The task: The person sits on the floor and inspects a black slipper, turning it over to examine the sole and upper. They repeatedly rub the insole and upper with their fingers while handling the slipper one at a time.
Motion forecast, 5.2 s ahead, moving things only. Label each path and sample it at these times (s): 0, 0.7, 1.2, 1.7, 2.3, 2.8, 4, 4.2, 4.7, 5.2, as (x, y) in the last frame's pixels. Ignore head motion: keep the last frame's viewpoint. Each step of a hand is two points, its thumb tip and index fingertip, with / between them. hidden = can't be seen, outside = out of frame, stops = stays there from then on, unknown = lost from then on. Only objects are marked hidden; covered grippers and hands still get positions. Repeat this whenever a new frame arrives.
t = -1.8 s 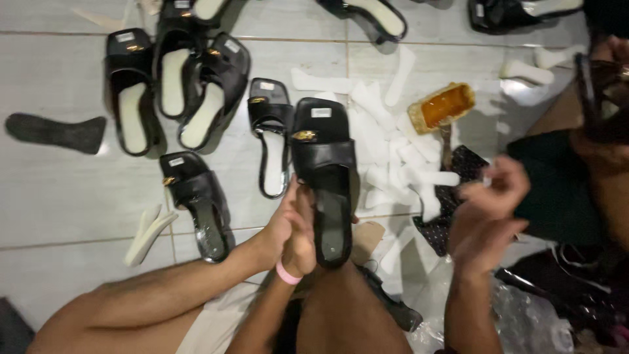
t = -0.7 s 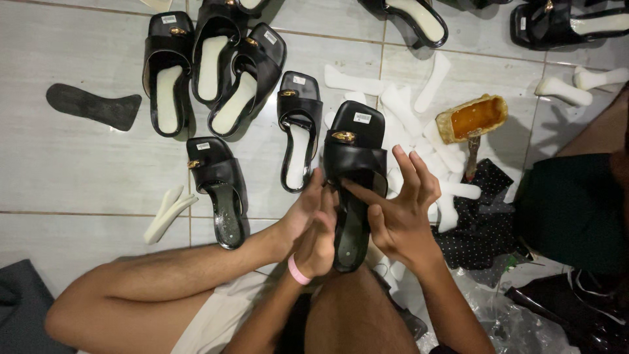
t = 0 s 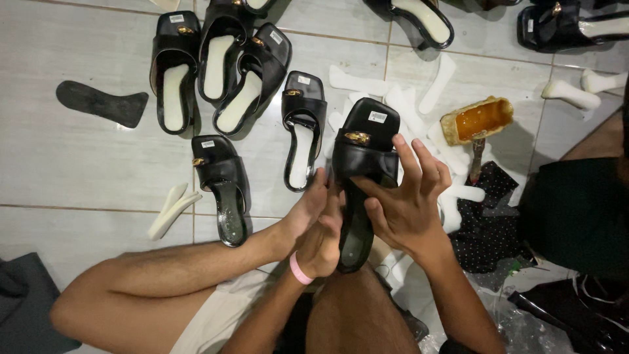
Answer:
black slipper with gold ornament: (363, 181) (358, 183) (363, 182) (358, 181) (356, 175) (355, 166) (343, 156) (348, 160) (346, 159) (351, 161)
left hand: (326, 217)/(339, 172) (318, 216)/(334, 178) (319, 228)/(340, 174) (322, 228)/(344, 174) (306, 218)/(326, 171) (301, 216)/(338, 163) (282, 212)/(336, 164) (306, 242)/(336, 164) (291, 230)/(333, 170) (305, 226)/(349, 165)
right hand: (370, 196)/(356, 174) (374, 226)/(357, 210) (371, 207)/(357, 177) (375, 224)/(355, 207) (369, 235)/(352, 212) (368, 215)/(352, 185) (356, 253)/(336, 226) (375, 213)/(353, 179) (370, 230)/(346, 202) (362, 198)/(343, 164)

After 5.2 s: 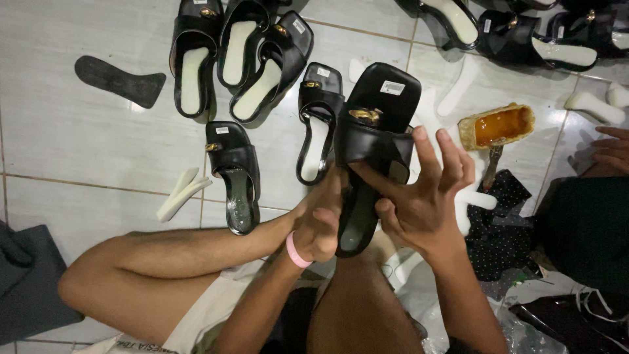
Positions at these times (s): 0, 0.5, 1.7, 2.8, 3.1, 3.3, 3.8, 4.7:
black slipper with gold ornament: (371, 158) (362, 156) (365, 158) (361, 148) (357, 147) (360, 148) (364, 148) (334, 180)
left hand: (322, 220)/(366, 162) (299, 211)/(355, 161) (307, 204)/(357, 167) (295, 196)/(335, 147) (288, 197)/(353, 157) (289, 192)/(350, 152) (297, 193)/(355, 152) (271, 154)/(314, 135)
right hand: (378, 196)/(360, 160) (378, 240)/(352, 218) (373, 178)/(365, 157) (369, 244)/(346, 226) (365, 240)/(346, 214) (368, 234)/(349, 214) (368, 233)/(354, 207) (377, 213)/(402, 181)

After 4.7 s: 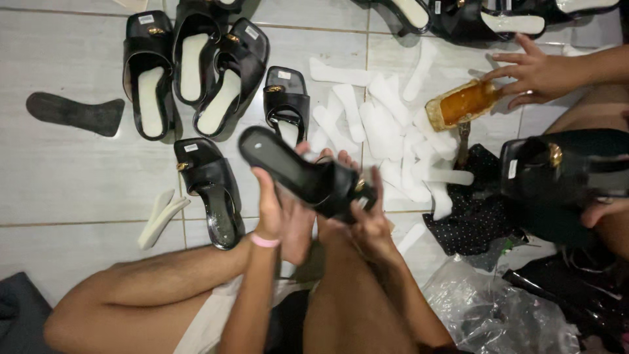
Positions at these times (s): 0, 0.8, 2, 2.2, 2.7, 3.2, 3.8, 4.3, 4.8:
black slipper with gold ornament: (310, 179) (306, 190) (293, 215) (292, 217) (293, 218) (295, 218) (298, 218) (295, 217) (291, 214)
left hand: (239, 164)/(283, 137) (281, 170)/(263, 120) (270, 205)/(275, 142) (274, 207)/(277, 143) (274, 212)/(282, 143) (277, 211)/(282, 143) (277, 216)/(285, 142) (273, 215)/(282, 143) (262, 207)/(272, 139)
right hand: (358, 204)/(378, 169) (453, 107)/(443, 112) (344, 192)/(324, 160) (331, 187)/(310, 151) (326, 189)/(311, 152) (339, 180)/(317, 153) (323, 189)/(310, 155) (340, 179)/(322, 150) (341, 183)/(323, 156)

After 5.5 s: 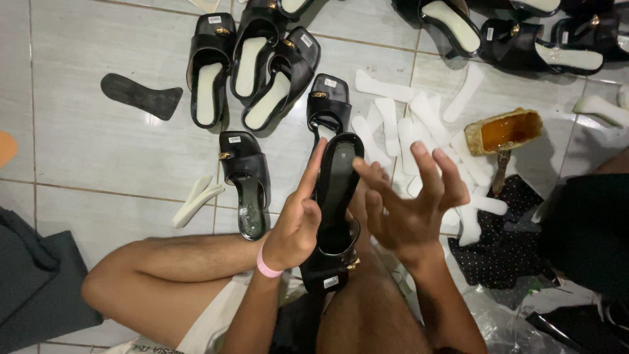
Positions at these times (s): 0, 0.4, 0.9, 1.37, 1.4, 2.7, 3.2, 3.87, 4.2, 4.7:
left hand: (312, 205)/(320, 140) (312, 206)/(319, 139) (310, 213)/(322, 143) (311, 214)/(320, 143) (310, 214)/(319, 143) (312, 211)/(319, 140) (308, 212)/(327, 143) (304, 215)/(320, 142) (305, 209)/(325, 142) (291, 150)/(338, 137)
right hand: (371, 187)/(363, 166) (366, 175)/(365, 162) (346, 177)/(341, 154) (355, 180)/(341, 155) (354, 181)/(339, 156) (370, 172)/(367, 156) (364, 176)/(353, 154) (365, 178)/(361, 167) (369, 177)/(366, 164) (433, 154)/(392, 131)

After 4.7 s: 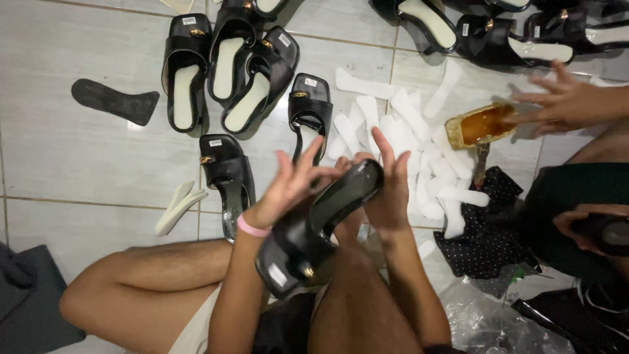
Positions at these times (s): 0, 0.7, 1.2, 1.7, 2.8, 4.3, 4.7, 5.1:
black slipper with gold ornament: (317, 222) (334, 188) (329, 183) (324, 185) (327, 185) (318, 177) (329, 183) (339, 185)
left hand: (271, 150)/(319, 136) (278, 171)/(355, 164) (280, 165)/(354, 162) (275, 168)/(339, 160) (291, 176)/(342, 154) (277, 170)/(326, 150) (283, 169)/(354, 163) (317, 189)/(375, 180)
right hand: (413, 149)/(373, 128) (481, 135)/(472, 132) (483, 128)/(479, 125) (489, 176)/(478, 161) (364, 207)/(352, 181) (359, 225)/(357, 213) (483, 164)/(473, 146) (470, 136)/(462, 133)

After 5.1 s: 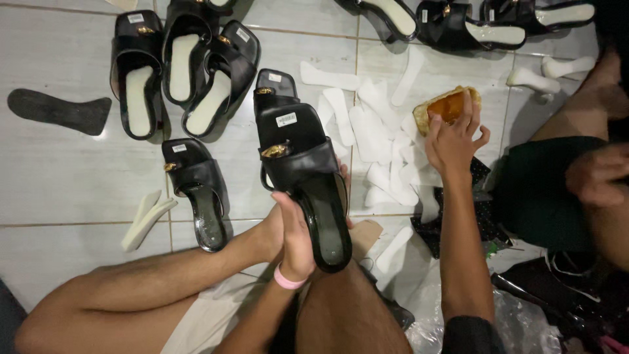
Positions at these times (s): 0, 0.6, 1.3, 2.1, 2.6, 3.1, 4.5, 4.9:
black slipper with gold ornament: (307, 180) (302, 180) (300, 180) (300, 175) (295, 174) (292, 169) (267, 159) (250, 154)
left hand: (282, 186)/(343, 171) (275, 186)/(332, 164) (274, 187)/(328, 159) (284, 190)/(320, 179) (277, 191)/(306, 174) (281, 193)/(284, 163) (243, 177)/(298, 161) (227, 171)/(286, 156)
right hand: (437, 121)/(429, 118) (458, 129)/(451, 119) (446, 163)/(439, 150) (345, 202)/(329, 177) (347, 222)/(334, 198) (333, 205)/(325, 181) (340, 228)/(323, 201) (321, 233)/(314, 206)

